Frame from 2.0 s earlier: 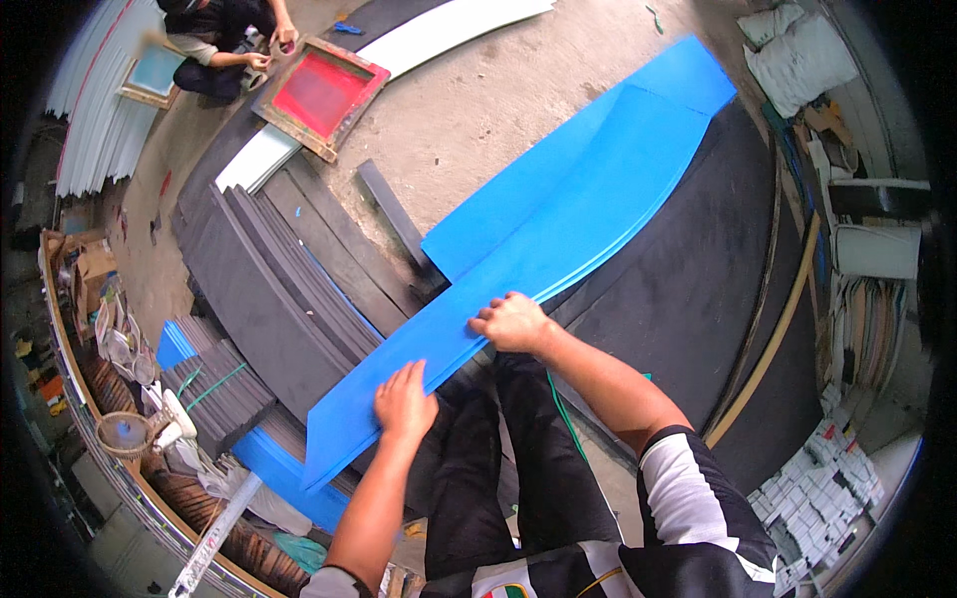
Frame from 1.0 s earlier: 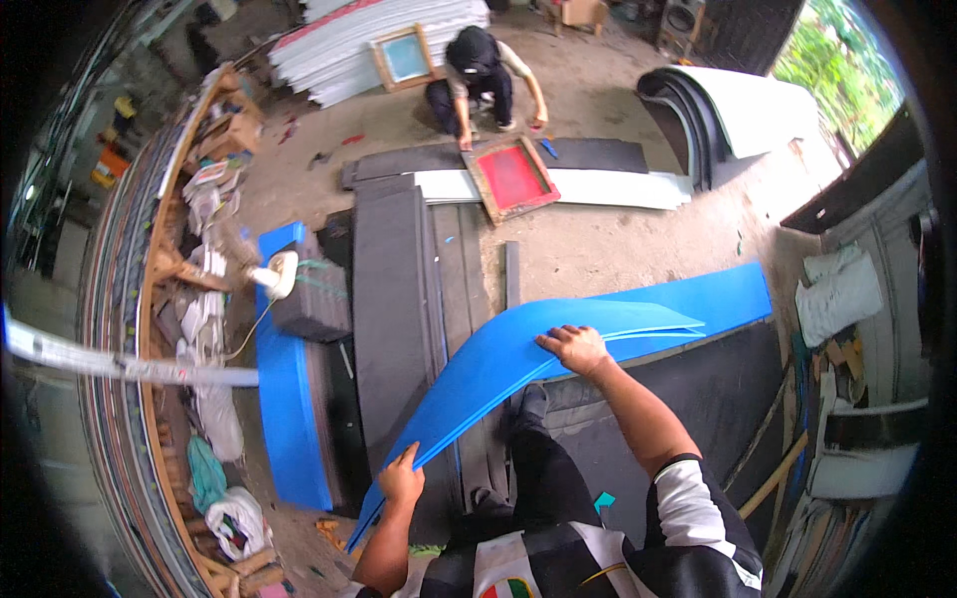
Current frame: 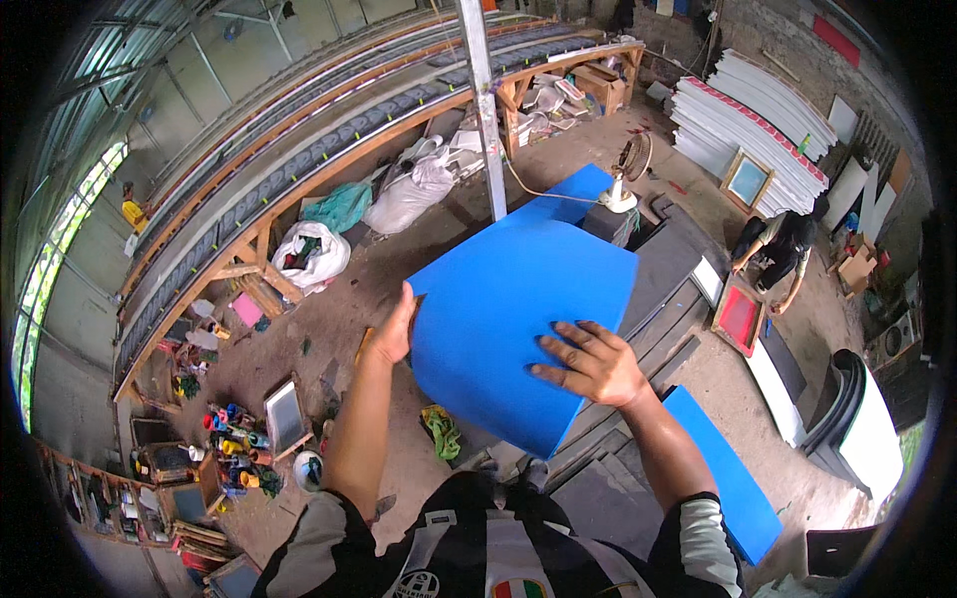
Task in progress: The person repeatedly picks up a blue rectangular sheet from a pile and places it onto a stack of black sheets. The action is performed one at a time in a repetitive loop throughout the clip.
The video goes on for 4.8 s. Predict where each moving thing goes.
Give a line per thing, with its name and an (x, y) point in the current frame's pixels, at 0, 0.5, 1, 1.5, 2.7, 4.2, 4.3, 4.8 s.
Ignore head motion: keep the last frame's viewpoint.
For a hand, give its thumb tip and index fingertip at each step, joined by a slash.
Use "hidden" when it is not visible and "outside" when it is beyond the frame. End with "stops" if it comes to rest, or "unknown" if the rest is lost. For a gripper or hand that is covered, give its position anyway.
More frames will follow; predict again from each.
bunch of blue foam sheets: (516, 314) (410, 357) (351, 338) (389, 266) (388, 293) (504, 230) stops
left hand: (408, 281)/(443, 287) (351, 363)/(356, 344) (259, 322)/(290, 319) (325, 256)/(340, 251) (427, 242)/(439, 248) (461, 250)/(462, 258) (466, 248)/(468, 255) (492, 235)/(489, 241)
right hand: (563, 372)/(537, 362) (469, 356)/(494, 320) (354, 329)/(375, 281) (411, 286)/(433, 252) (340, 364)/(366, 377) (497, 267)/(509, 276) (497, 270)/(507, 281) (464, 307)/(474, 314)

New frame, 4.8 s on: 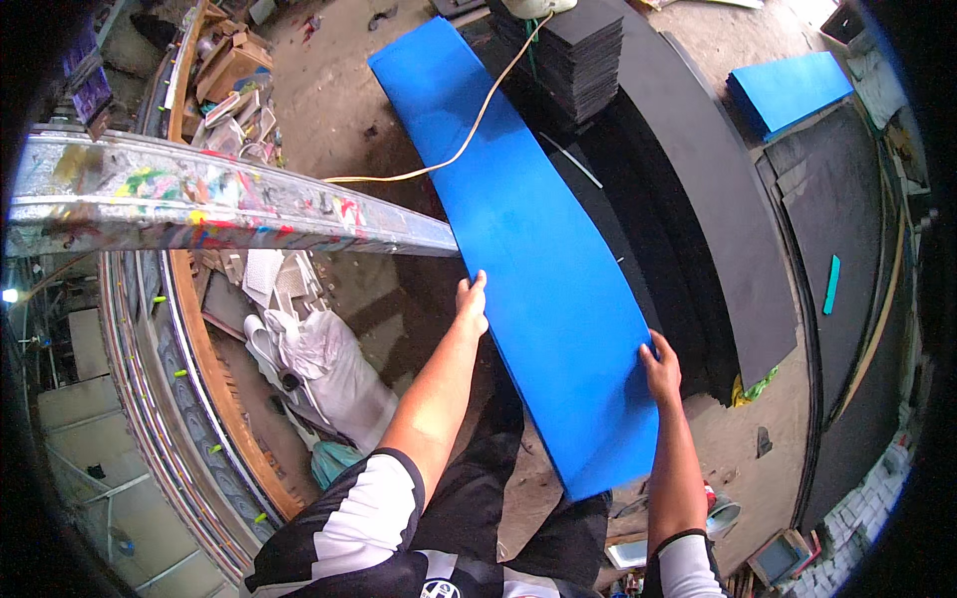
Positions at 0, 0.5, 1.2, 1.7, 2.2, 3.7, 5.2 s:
bunch of blue foam sheets: (523, 254) (529, 247) (538, 269) (533, 280) (514, 246) stops
left hand: (483, 268)/(484, 275) (505, 299)/(500, 303) (538, 384)/(526, 399) (540, 388)/(533, 399) (637, 450)/(625, 445) (902, 381)/(895, 370) (820, 153)/(809, 150)
right hand: (642, 348)/(649, 331) (628, 331)/(638, 311) (617, 359)/(630, 345) (614, 382)/(634, 364) (647, 467)/(666, 445) (907, 392)/(910, 374) (820, 161)/(809, 138)

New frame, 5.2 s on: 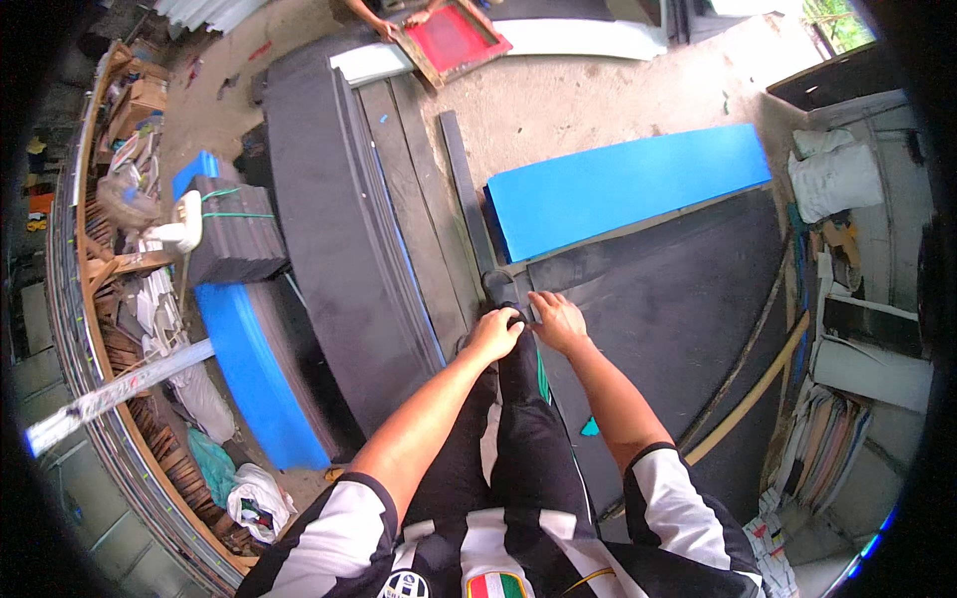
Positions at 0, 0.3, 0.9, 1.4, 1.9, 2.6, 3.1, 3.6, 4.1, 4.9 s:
bunch of blue foam sheets: (636, 184) (636, 184) (613, 197) (622, 206) (568, 236) (442, 291) (455, 225) (348, 335) (461, 521) (343, 567)
left hand: (522, 325)/(515, 313) (509, 285)/(503, 279) (526, 260)/(527, 238) (491, 256)/(491, 246) (459, 306)/(460, 294) (364, 457)/(362, 428) (433, 462)/(400, 432) (335, 591)/(300, 527) outside/(397, 595) outside
right hand: (534, 327)/(532, 295) (533, 259)/(527, 240) (539, 257)/(535, 242) (605, 242)/(592, 226) (573, 283)/(559, 260) (601, 255)/(619, 255) (615, 290)/(693, 200) outside/(598, 565) outside outside

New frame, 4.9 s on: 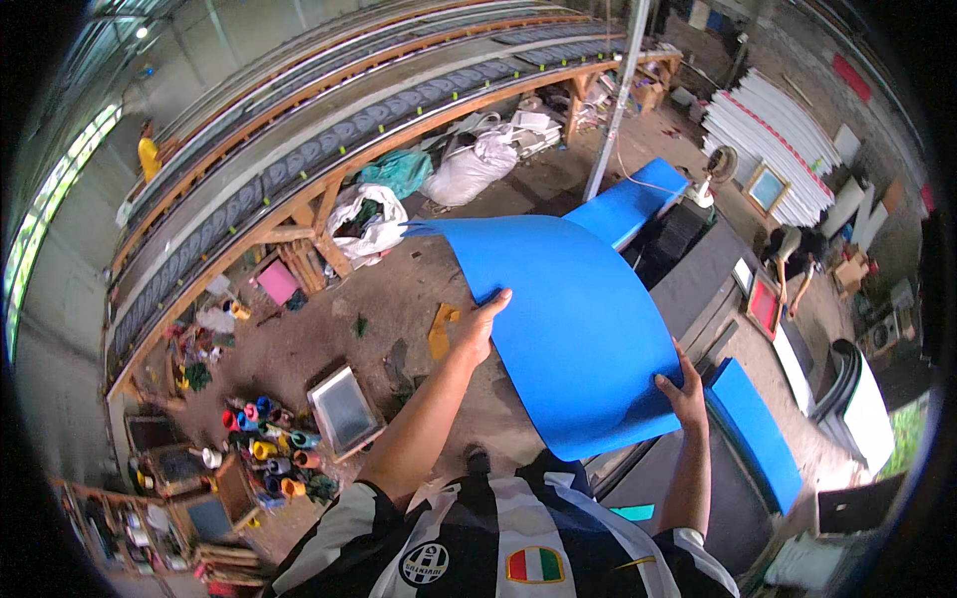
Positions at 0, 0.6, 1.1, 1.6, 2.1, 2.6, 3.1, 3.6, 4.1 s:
bunch of blue foam sheets: (576, 321) (576, 283) (585, 257) (553, 244) (592, 218) (605, 209) (609, 206) (603, 213) (602, 215)
left hand: (506, 293)/(505, 287) (531, 220)/(528, 214) (561, 201)/(566, 197) (565, 216)/(571, 224) (586, 213)/(591, 219) (582, 215)/(581, 219) (560, 223)/(555, 232) (577, 212)/(568, 218) (569, 215)/(562, 221)
right hand: (655, 378)/(673, 342) (632, 339)/(652, 319) (612, 308)/(639, 306) (541, 299)/(575, 312) (565, 274)/(590, 286) (569, 258)/(586, 270) (591, 249)/(598, 264) (580, 263)/(589, 270) (597, 252)/(605, 258)

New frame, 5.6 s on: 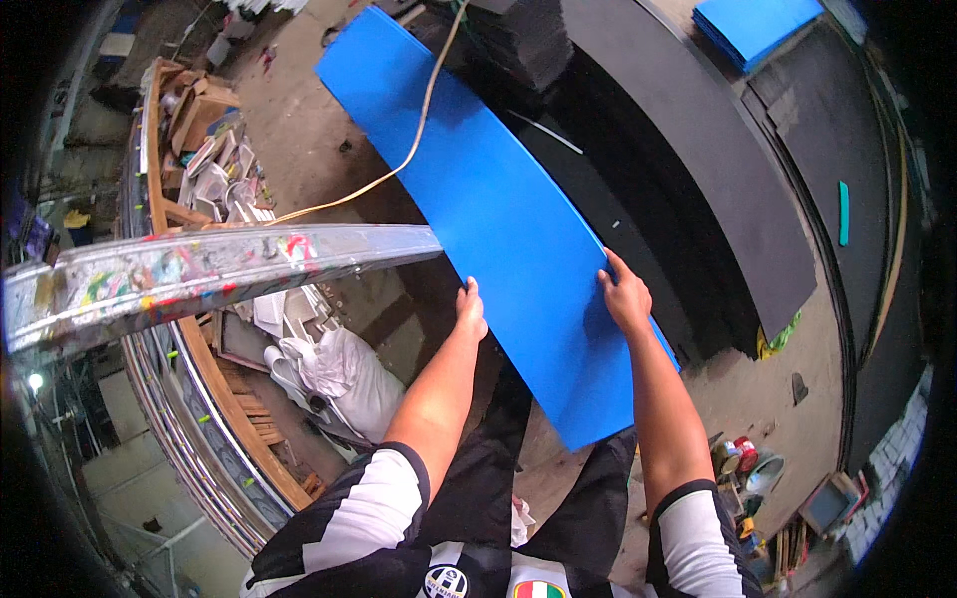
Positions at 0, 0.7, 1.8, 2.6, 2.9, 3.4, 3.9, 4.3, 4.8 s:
left hand: (469, 275)/(471, 282) (534, 357)/(526, 361) (698, 440)/(689, 426) (837, 477)/(835, 460) (883, 445)/(879, 431) unknown
right hand: (599, 273)/(608, 248) (644, 344)/(655, 329) (730, 466)/(742, 438) (846, 489)/(857, 469) (885, 462)/(892, 442) unknown

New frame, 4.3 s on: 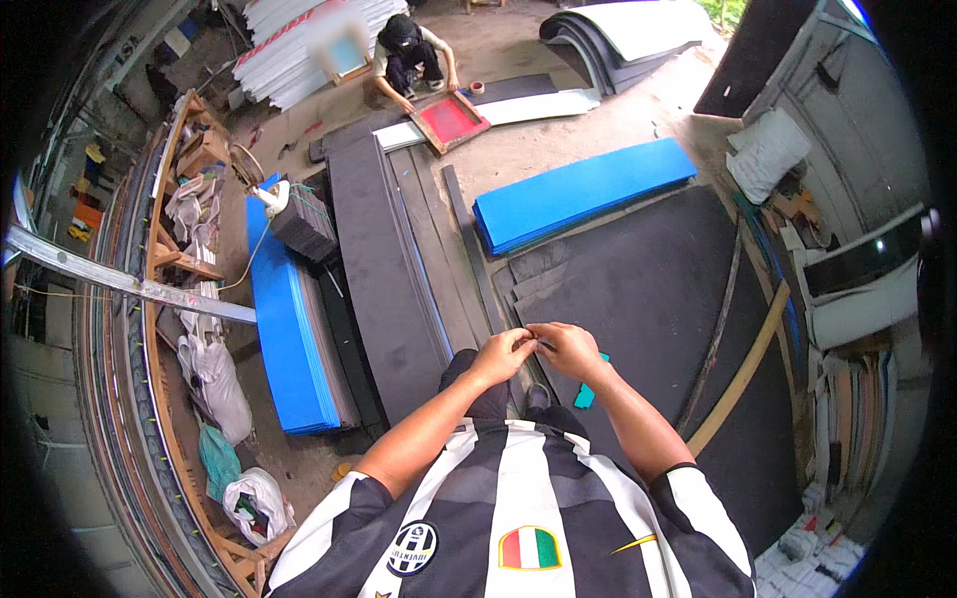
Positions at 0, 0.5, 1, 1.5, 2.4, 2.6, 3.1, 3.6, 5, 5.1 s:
bunch of blue foam sheets: (588, 190) (588, 190) (588, 190) (588, 190) (565, 204) (555, 204) (509, 211) (462, 251) (285, 390) (278, 458)
left hand: (534, 343)/(532, 338) (497, 256)/(495, 255) (486, 255)/(483, 253) (489, 274)/(486, 275) (485, 237)/(491, 226) (451, 226)/(456, 217) (432, 222)/(434, 221) (428, 243)/(431, 243) (270, 485)/(250, 483) (222, 497)/(229, 478)
right hand: (536, 346)/(533, 328) (496, 256)/(496, 246) (505, 254)/(503, 246) (508, 255)/(500, 248) (519, 230)/(514, 221) (534, 222)/(527, 216) (529, 223)/(518, 212) (486, 228)/(476, 226) (294, 389)/(272, 411) (291, 447)/(277, 477)

